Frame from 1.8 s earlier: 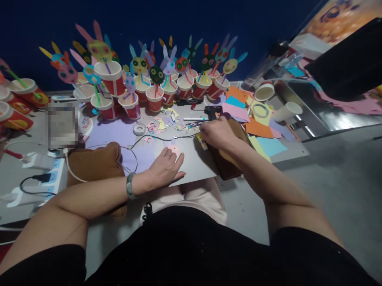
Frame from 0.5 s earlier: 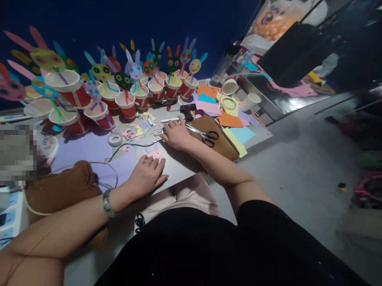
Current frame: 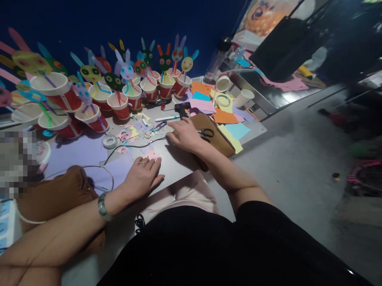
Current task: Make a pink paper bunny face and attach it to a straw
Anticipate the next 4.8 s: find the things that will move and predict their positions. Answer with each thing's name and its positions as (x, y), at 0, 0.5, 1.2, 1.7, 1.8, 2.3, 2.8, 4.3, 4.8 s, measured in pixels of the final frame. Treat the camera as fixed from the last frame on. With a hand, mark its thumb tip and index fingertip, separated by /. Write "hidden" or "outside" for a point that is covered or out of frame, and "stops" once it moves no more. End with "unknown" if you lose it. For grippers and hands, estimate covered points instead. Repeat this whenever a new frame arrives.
long white stick: hidden hidden hidden hidden hidden hidden hidden (189, 102) (220, 71)
bunch of colored paper sheets: (206, 105) (206, 105) (206, 105) (200, 100) (200, 100) (206, 100) (206, 100) (200, 91) (212, 84)
brown cushion pouch: (212, 139) (212, 139) (212, 139) (212, 139) (212, 139) (202, 142) stops
right hand: (168, 133)/(166, 126) (195, 136)/(196, 133) (207, 123)/(206, 119) (206, 113)/(205, 106) (208, 106)/(207, 99) (206, 125)/(210, 129) (215, 124)/(213, 133) (199, 106)/(204, 103) (221, 88)/(222, 88)

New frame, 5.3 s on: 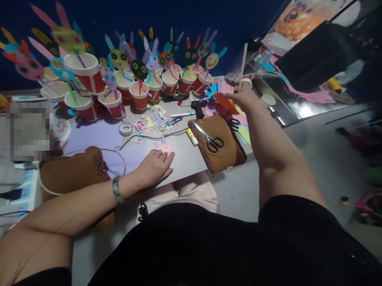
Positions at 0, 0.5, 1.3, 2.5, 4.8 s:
black and clear pen: hidden hidden hidden (112, 143) (201, 157)
long white stick: (225, 85) (203, 98) stops
bunch of colored paper sheets: (226, 94) (217, 104) stops
left hand: (171, 168)/(173, 155) (172, 169)/(172, 157) (183, 200)/(180, 203) (182, 202)/(177, 201) (186, 172)/(181, 168)

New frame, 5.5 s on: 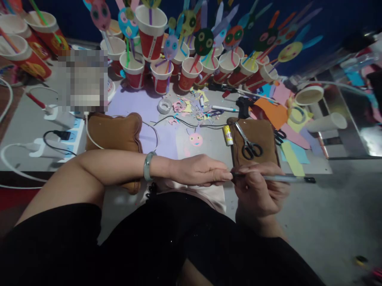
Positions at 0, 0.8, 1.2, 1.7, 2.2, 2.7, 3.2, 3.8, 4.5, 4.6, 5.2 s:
black and clear pen: (273, 178) (244, 152) (232, 139) (226, 143) (230, 145) (224, 143) (211, 137) (211, 141) (214, 145) (213, 146) (210, 144)
left hand: (243, 177)/(216, 185) (215, 139)/(213, 162) (199, 167)/(203, 150) (200, 176)/(205, 152) (196, 178)/(203, 155) (194, 177)/(202, 153) (196, 176)/(203, 153) (203, 174)/(203, 169) (201, 180)/(200, 178) (200, 176)/(201, 174) (196, 167)/(203, 161)
right hand: (251, 173)/(246, 171) (244, 143)/(239, 152) (221, 137)/(223, 135) (214, 139)/(213, 139) (218, 135)/(219, 136) (215, 136)/(211, 128) (198, 133)/(204, 125) (195, 134)/(204, 130) (201, 136)/(208, 132) stops

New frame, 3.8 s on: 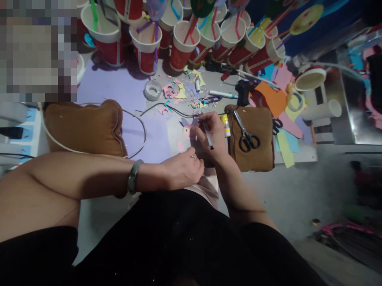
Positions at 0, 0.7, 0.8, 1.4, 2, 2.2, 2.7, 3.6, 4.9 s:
black and clear pen: (208, 134) (210, 138) (209, 138) (206, 136) (238, 144) (232, 147) (229, 145) stops
pink paper bunny face: (188, 131) (193, 131) (192, 131) (196, 131) stops
left hand: (198, 171)/(198, 164) (196, 178)/(194, 175) (195, 174)/(195, 170) (190, 163)/(198, 155) (194, 165)/(194, 153) (194, 169)/(194, 153) stops
right hand: (190, 126)/(200, 121) (197, 127)/(205, 123) (197, 128)/(204, 123) (198, 129)/(205, 122) (223, 130)/(219, 124) (215, 137)/(214, 134) (210, 138)/(211, 139) stops

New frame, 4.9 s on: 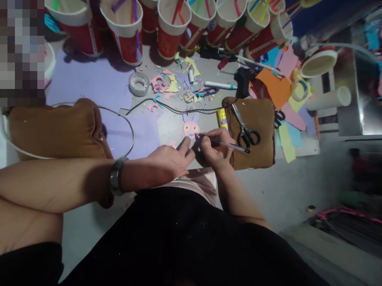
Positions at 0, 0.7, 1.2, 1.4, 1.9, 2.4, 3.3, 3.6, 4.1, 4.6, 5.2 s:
black and clear pen: (223, 143) (224, 143) (224, 143) (220, 145) (218, 146) (218, 145) (233, 148) (235, 145) (217, 145) stops
right hand: (204, 136)/(205, 137) (204, 136)/(205, 136) (203, 137)/(206, 136) (201, 139)/(203, 137) (198, 140)/(199, 139) (199, 139)/(200, 138) (215, 137)/(217, 137) (216, 135)/(220, 135) (198, 140)/(200, 139) stops

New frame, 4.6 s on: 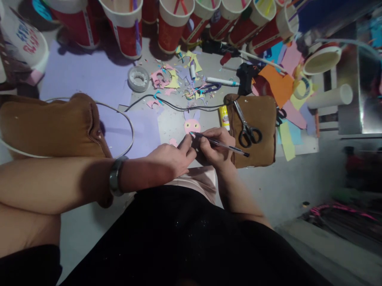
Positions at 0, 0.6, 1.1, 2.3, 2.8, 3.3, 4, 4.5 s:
black and clear pen: (220, 144) (220, 144) (218, 144) (226, 143) (225, 143) (225, 143) (225, 143) (237, 143)
right hand: (200, 138)/(203, 137) (200, 137)/(202, 136) (199, 138)/(202, 137) (206, 134)/(210, 137) (207, 134)/(210, 137) (207, 134)/(210, 137) (208, 134)/(211, 137) (220, 129)/(223, 128)

